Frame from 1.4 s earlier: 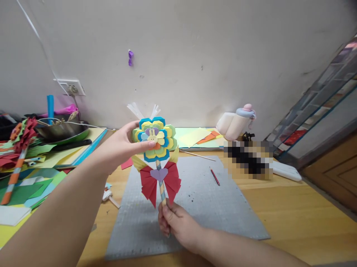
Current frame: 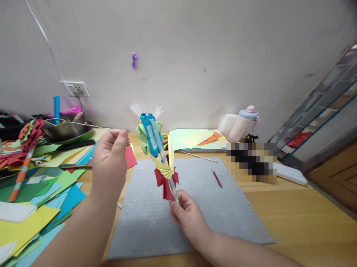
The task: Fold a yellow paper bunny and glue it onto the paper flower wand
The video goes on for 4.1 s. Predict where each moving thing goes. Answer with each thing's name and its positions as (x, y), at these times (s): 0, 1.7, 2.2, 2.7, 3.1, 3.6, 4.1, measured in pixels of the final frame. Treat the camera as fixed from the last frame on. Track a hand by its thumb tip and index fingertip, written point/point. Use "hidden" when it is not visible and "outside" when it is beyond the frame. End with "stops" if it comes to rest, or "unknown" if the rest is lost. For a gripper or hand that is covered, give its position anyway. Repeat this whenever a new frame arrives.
right hand: (170, 200)/(173, 207) (169, 198)/(170, 206) (167, 204)/(158, 215) (168, 198)/(167, 205) (174, 190)/(167, 201) stops

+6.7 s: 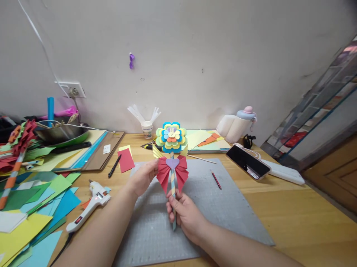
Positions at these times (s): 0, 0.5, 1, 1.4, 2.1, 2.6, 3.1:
paper flower wand with red bow: (172, 161) (170, 161) (169, 161) (169, 161) (170, 160) (168, 160) (162, 164)
left hand: (160, 157)/(167, 160) (170, 164)/(171, 162) (168, 165)/(167, 163) (169, 164)/(170, 163) (166, 163)/(167, 161) (160, 159)/(149, 149) (157, 159)/(153, 141)

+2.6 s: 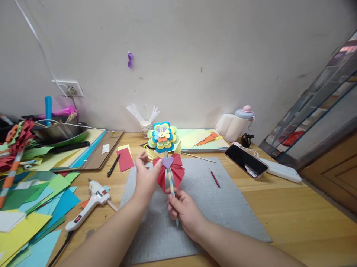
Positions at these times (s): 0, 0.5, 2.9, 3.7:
paper flower wand with red bow: (167, 159) (162, 163) (98, 143) (98, 143)
left hand: (159, 158)/(147, 148) (155, 158)/(151, 140) unknown
right hand: (168, 193)/(166, 193) (166, 200)/(162, 200) (159, 208)/(158, 215) (188, 150)/(188, 142)

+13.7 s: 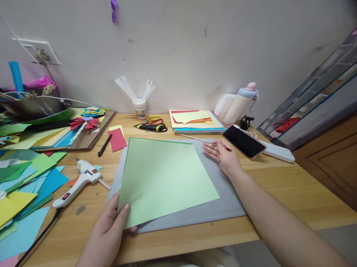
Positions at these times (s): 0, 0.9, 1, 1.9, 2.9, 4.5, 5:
light green paper sheet: (165, 178) (173, 178) (173, 182) (167, 179) (176, 183) hidden (181, 116)
bright green paper sheet: (153, 139) (129, 171) (129, 172) (129, 177) (149, 168) (177, 192) (176, 187)
red pen: (225, 147) (220, 150) (218, 151) (220, 152) (217, 153) stops
left hand: (136, 203)/(133, 187) (138, 192)/(133, 206) (141, 193)/(134, 208) (134, 185)/(139, 186) (133, 202)/(145, 194) unknown
right hand: (215, 139)/(214, 146) (206, 152)/(215, 152) (205, 154)/(214, 153) (206, 152)/(214, 152) (203, 154)/(211, 154) (204, 151)/(206, 152) (204, 151)/(205, 152)

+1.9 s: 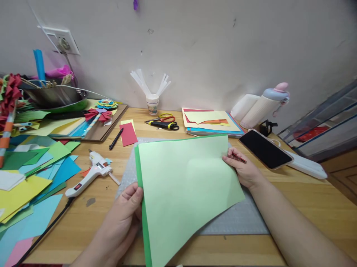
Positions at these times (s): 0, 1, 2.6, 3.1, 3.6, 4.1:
light green paper sheet: (184, 185) (194, 190) hidden (205, 115) (217, 124) (217, 124)
bright green paper sheet: (139, 174) (160, 168) (186, 194) (185, 190) (186, 189) (184, 195)
red pen: (239, 158) (235, 159) (231, 157) (231, 158) (229, 160) (231, 161)
left hand: (146, 186)/(150, 186) (142, 202)/(156, 196) unknown
right hand: (223, 157)/(231, 158) (219, 159)/(227, 159) (219, 155)/(221, 156) stops

